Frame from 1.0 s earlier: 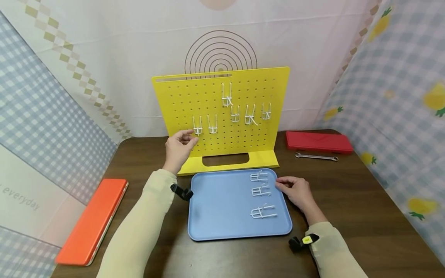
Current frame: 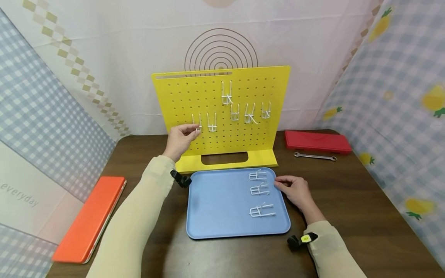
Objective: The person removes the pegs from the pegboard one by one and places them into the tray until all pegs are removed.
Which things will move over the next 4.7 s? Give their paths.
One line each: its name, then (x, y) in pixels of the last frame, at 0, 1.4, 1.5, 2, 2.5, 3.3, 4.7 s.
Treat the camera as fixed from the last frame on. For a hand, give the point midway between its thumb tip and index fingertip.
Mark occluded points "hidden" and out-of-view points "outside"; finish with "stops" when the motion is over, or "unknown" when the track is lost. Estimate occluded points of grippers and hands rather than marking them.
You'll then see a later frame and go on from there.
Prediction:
white wire pegboard hook: (197, 125) (196, 124) (197, 125) (195, 134) (196, 149) (208, 165) (230, 175)
left hand: (202, 129) (200, 129) (200, 131) (197, 141) (195, 154) (207, 165) (232, 169)

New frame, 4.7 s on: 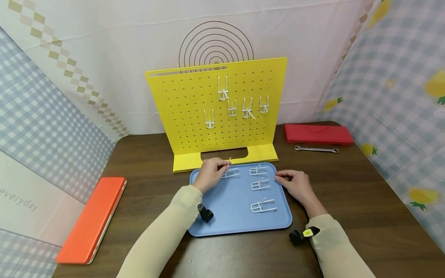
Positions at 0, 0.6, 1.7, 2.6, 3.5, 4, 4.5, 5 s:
left hand: (232, 166) (234, 169) (234, 169) (230, 167) (211, 128) (216, 125) stops

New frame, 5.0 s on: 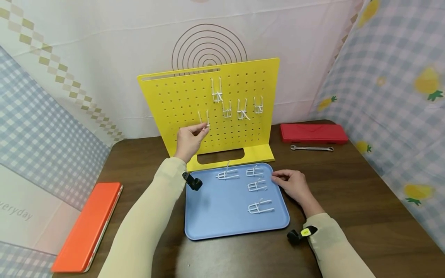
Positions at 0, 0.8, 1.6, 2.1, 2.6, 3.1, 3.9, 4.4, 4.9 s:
white wire pegboard hook: (204, 121) (205, 122) (201, 138) (198, 150) (202, 156) (213, 165) (222, 172) (228, 183) (230, 184)
left hand: (210, 127) (211, 127) (204, 144) (198, 154) (203, 159) (209, 165) (218, 171) (227, 176) (229, 178)

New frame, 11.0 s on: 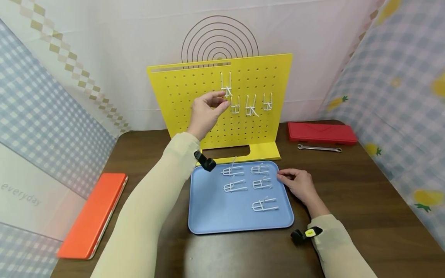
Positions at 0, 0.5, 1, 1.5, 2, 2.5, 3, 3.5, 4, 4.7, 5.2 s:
white wire pegboard hook: (227, 87) (226, 87) (226, 86) (226, 85) (226, 86) (222, 97) (213, 116) (206, 142) (209, 158) (220, 169) (226, 182)
left hand: (230, 99) (235, 93) (235, 92) (235, 92) (234, 93) (227, 105) (216, 124) (208, 147) (209, 159) (217, 169) (227, 178)

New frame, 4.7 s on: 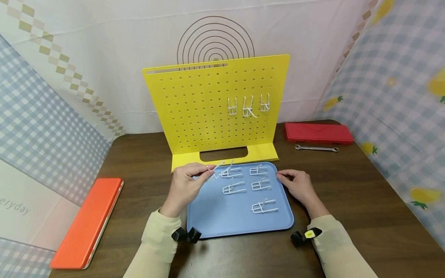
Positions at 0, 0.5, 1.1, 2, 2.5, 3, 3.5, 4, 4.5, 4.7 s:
white wire pegboard hook: (218, 171) (226, 184) (233, 206) (234, 210) stops
left hand: (215, 172) (226, 180) (237, 201) (233, 207) (233, 207) (233, 207) (231, 205) (221, 196) (214, 173) (213, 159)

